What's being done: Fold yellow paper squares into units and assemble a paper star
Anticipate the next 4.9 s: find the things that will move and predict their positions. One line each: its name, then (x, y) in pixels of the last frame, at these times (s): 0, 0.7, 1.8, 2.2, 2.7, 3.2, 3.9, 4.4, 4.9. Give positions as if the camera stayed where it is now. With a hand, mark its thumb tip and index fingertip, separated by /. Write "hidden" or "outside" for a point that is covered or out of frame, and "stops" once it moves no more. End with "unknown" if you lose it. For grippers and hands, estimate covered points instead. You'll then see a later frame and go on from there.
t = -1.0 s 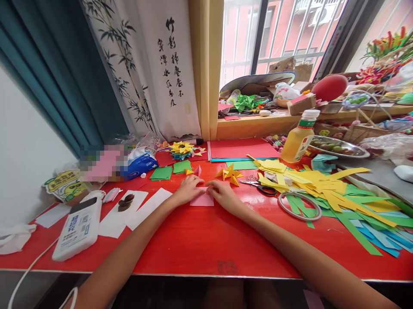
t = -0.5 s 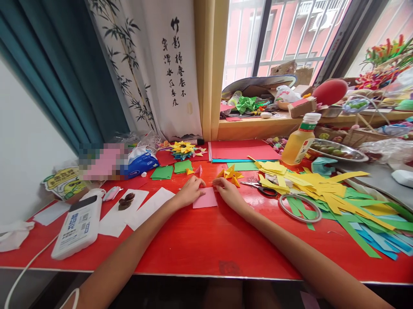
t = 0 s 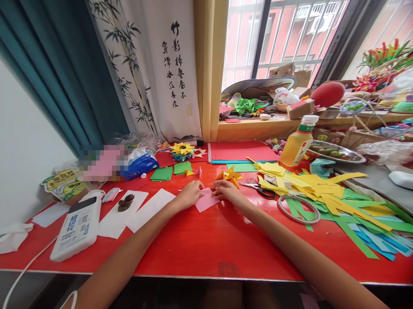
pink paper square: (206, 200) (209, 183) (217, 181) (213, 189) (211, 191) stops
left hand: (204, 193)/(205, 190) (201, 179)/(200, 176) (212, 195)/(219, 187) (209, 181)/(210, 172) (209, 183)/(215, 177) (210, 183)/(217, 178) (210, 183)/(211, 174) (209, 181)/(209, 176) (210, 182)/(207, 187)
right hand: (217, 190)/(214, 184) (216, 184)/(216, 185) (223, 177)/(220, 179) (217, 182)/(213, 183) stops

